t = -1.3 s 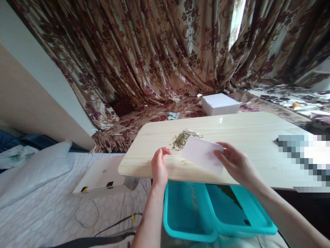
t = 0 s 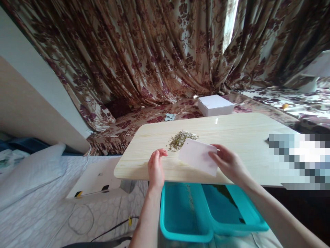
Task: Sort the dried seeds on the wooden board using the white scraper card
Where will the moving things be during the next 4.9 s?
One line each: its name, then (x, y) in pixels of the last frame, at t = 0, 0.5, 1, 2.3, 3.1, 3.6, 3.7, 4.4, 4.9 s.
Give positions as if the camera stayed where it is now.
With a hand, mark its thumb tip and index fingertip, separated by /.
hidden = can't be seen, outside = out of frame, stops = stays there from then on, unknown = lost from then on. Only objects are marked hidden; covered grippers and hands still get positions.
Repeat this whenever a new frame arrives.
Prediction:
white scraper card: (198, 156) (216, 144) (208, 143) (204, 142) (204, 143) (204, 144) (204, 145) (202, 145) (183, 150)
left hand: (158, 151)/(164, 150) (158, 151)/(164, 151) (159, 151)/(164, 151) (159, 151)/(164, 151) (158, 151)/(164, 151) (158, 151)/(164, 151) (158, 151)/(164, 151) (158, 151)/(164, 151) (144, 151)/(153, 150)
right hand: (208, 151)/(208, 147) (225, 140)/(226, 136) (221, 141)/(217, 137) (215, 139)/(210, 135) (216, 139)/(211, 135) (216, 139)/(212, 137) (216, 140)/(212, 138) (212, 140)/(210, 138) (193, 142)/(190, 141)

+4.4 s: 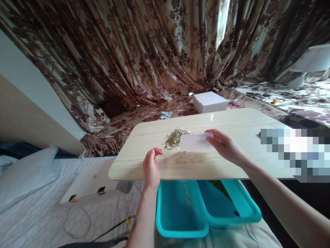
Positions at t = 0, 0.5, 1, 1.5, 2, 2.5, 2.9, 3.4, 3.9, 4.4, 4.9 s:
white scraper card: (196, 142) (177, 148) (168, 159) (176, 161) (188, 163) (199, 166) (208, 154) (228, 156) (236, 162) (237, 164) (215, 139)
left hand: (153, 150)/(159, 150) (138, 151)/(147, 149) (135, 151)/(144, 149) (141, 149)/(150, 148) (145, 149)/(154, 149) (146, 150)/(153, 149) (147, 149)/(155, 149) (151, 149)/(156, 149) stops
right hand: (206, 136)/(204, 135) (187, 140)/(184, 138) (174, 145)/(169, 145) (180, 145)/(174, 146) (192, 146)/(185, 147) (202, 148)/(194, 149) (219, 145)/(212, 142) (239, 149)/(234, 145) (247, 153)/(242, 149) (247, 154)/(245, 152) (225, 133)/(224, 131)

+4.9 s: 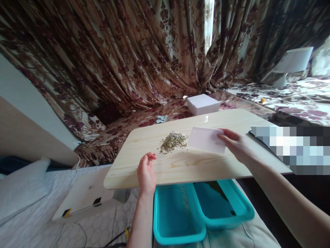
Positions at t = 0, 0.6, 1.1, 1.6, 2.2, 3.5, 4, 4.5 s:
white scraper card: (207, 141) (203, 137) (203, 138) (204, 138) (203, 139) (201, 138) stops
right hand: (216, 135)/(214, 132) (209, 131)/(208, 128) (210, 131)/(207, 129) (210, 131)/(207, 129) (208, 132)/(205, 130) (206, 129)/(206, 130) (204, 130)/(205, 130) (203, 130)/(203, 130)

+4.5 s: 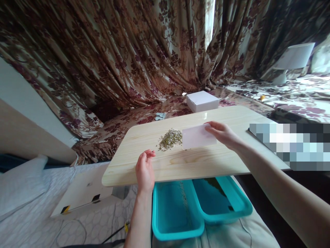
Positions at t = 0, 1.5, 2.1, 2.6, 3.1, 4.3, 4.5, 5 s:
white scraper card: (199, 136) (194, 142) (212, 166) (203, 141) (192, 148) (189, 131) (190, 131) (193, 134)
right hand: (202, 126)/(203, 127) (197, 131)/(196, 131) (212, 146)/(209, 147) (211, 133)/(210, 133) (200, 139)/(199, 140) (196, 126)/(196, 125) (196, 127)/(196, 125) (202, 129)/(200, 127)

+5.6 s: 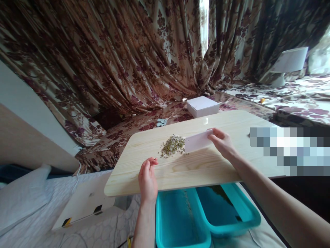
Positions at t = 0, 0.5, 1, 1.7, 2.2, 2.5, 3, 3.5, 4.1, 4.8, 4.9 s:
white scraper card: (199, 141) (199, 144) (202, 142) (200, 143) (198, 144) (190, 147) (192, 149) (197, 152) (198, 156) (212, 163) (209, 156)
right hand: (209, 136)/(206, 134) (208, 137)/(205, 135) (212, 136)/(210, 135) (210, 137)/(207, 135) (207, 138)/(204, 135) (199, 141)/(197, 138) (201, 141)/(198, 141) (204, 141)/(201, 141) (205, 144)/(203, 145) (221, 152)/(217, 151) (219, 150)/(215, 148)

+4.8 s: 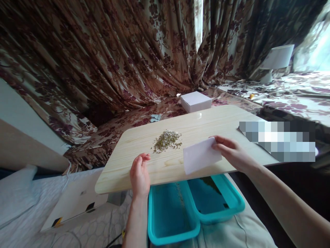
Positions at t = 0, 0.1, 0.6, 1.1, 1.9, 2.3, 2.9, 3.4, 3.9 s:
white scraper card: (202, 156) (199, 149) (204, 151) (192, 134) (193, 137) (194, 137) (194, 137) (193, 136) (191, 136)
right hand: (211, 145)/(207, 144) (209, 143)/(206, 141) (212, 142)/(212, 142) (199, 129)/(200, 129) (199, 130)/(202, 132) (200, 130)/(201, 131) (201, 129)/(202, 131) (199, 128)/(202, 131) (197, 128)/(199, 131)

